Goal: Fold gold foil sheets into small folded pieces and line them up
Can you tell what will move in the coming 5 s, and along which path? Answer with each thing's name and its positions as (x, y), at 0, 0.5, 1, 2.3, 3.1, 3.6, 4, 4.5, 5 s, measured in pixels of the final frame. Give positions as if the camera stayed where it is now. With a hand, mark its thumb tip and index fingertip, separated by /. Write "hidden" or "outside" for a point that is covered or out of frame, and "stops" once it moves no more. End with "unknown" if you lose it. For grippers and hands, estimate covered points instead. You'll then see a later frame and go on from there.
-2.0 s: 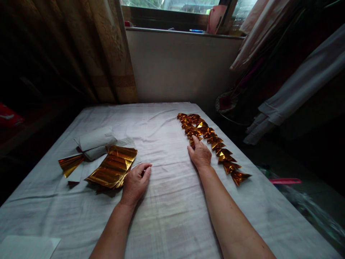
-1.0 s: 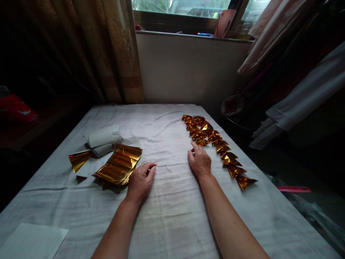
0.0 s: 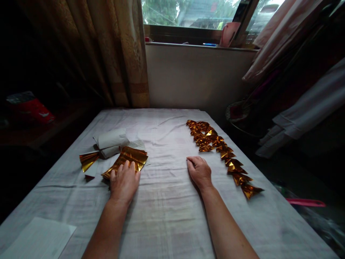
gold foil sheet with white back: (128, 160) (127, 159) (127, 160) (169, 171) (171, 173) (165, 169) (164, 169) (164, 167) (167, 166)
left hand: (137, 172)/(134, 164) (136, 173)/(135, 165) (133, 167)/(133, 172) (162, 166)/(158, 160) (168, 198)/(171, 176) (164, 180)/(165, 170) (165, 183)/(163, 169) (160, 177)/(161, 171) (164, 176)/(163, 179)
right hand: (189, 160)/(186, 159) (189, 160)/(186, 159) (190, 160)/(186, 159) (181, 157)/(182, 148) (183, 161)/(182, 153) (168, 182)/(166, 170) (167, 182)/(164, 169) (168, 182)/(165, 168) (179, 174)/(174, 165)

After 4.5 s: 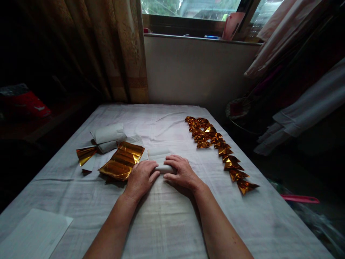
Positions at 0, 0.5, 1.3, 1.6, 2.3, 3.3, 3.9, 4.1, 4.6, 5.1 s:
gold foil sheet with white back: (161, 163) (164, 161) (169, 170) (168, 169) (168, 170) (164, 169) (164, 170) (164, 170) (165, 170) (166, 173)
left hand: (157, 172)/(158, 166) (161, 171)/(160, 174) (168, 172)/(171, 170) (166, 173)/(168, 174) (165, 173)/(168, 172) (159, 159)/(156, 161) (160, 160)/(157, 160) (160, 160)/(157, 160) (161, 163)/(158, 160) (157, 169)/(160, 161)
right hand: (165, 176)/(163, 164) (176, 169)/(171, 160) (174, 165)/(171, 165) (175, 164)/(173, 158) (174, 165)/(174, 165) (172, 163)/(171, 160) (172, 163)/(173, 167) (173, 163)/(173, 166) (174, 160)/(173, 165) (172, 163)/(172, 165)

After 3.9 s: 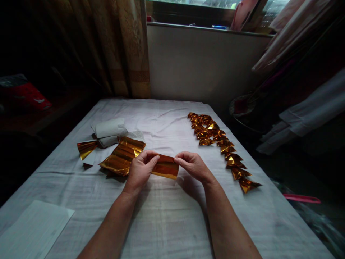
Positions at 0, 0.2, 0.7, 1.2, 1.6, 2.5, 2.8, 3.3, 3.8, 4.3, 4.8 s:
left hand: (161, 156)/(158, 156) (161, 156)/(158, 156) (162, 159)/(159, 156) (158, 165)/(160, 157) (159, 166)/(162, 166) (161, 169)/(162, 167) (162, 169)/(163, 167) (162, 169)/(162, 167) (172, 175)/(163, 167) (160, 179)/(160, 168) (155, 180)/(159, 171)
right hand: (174, 159)/(174, 163) (174, 159)/(174, 163) (175, 157)/(175, 161) (173, 159)/(173, 162) (173, 159)/(174, 162) (171, 177)/(174, 154) (174, 178)/(177, 156) (173, 195)/(172, 174) stops

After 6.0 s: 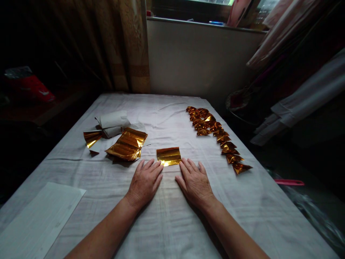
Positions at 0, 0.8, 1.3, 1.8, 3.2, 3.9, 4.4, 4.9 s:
gold foil sheet with white back: (169, 156) (166, 156) (166, 153) (166, 151) stops
left hand: (160, 174)/(164, 167) (161, 168)/(162, 163) (162, 161)/(160, 162) (159, 157)/(156, 160) (170, 171)/(169, 157) stops
right hand: (177, 175)/(179, 163) (177, 164)/(176, 163) (176, 160)/(174, 159) (176, 154)/(175, 156) (176, 152)/(176, 152) (169, 165)/(166, 155) (174, 164)/(174, 153) (170, 165)/(168, 153)

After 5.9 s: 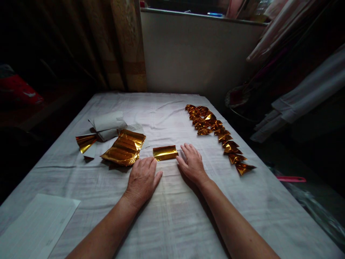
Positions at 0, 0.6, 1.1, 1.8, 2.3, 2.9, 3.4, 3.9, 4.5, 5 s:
gold foil sheet with white back: (165, 153) (166, 153) (170, 149) (165, 146) (156, 148) (165, 157) (170, 162) (170, 160) stops
left hand: (159, 171)/(158, 162) (159, 170)/(159, 160) (161, 169)/(166, 158) (162, 166)/(161, 150) (154, 158)/(153, 162) (153, 163)/(160, 154) (164, 174)/(168, 171) (162, 168)/(161, 170) (174, 180)/(177, 171) (176, 183)/(176, 169)
right hand: (179, 156)/(179, 147) (178, 155)/(176, 152) (179, 151)/(180, 145) (163, 159)/(164, 149) (162, 163)/(160, 153) (177, 158)/(171, 157) (182, 171)/(175, 169) (181, 163)/(182, 166) (182, 163)/(181, 156) (180, 164)/(181, 156)

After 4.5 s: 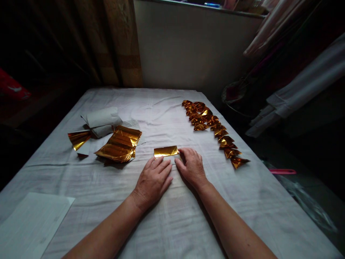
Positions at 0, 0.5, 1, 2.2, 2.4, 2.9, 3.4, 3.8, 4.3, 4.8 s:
gold foil sheet with white back: (166, 155) (166, 154) (166, 154) (167, 155) (167, 154) (167, 156) (168, 156) (166, 156) (168, 166) (172, 165)
left hand: (171, 176)/(173, 166) (173, 178)/(173, 165) (169, 178)/(170, 166) (168, 178)/(169, 167) (169, 177)/(170, 167) (158, 167)/(159, 165) (156, 168)/(157, 164) (153, 164)/(156, 162) (152, 159)/(144, 143) (172, 185)/(172, 166)

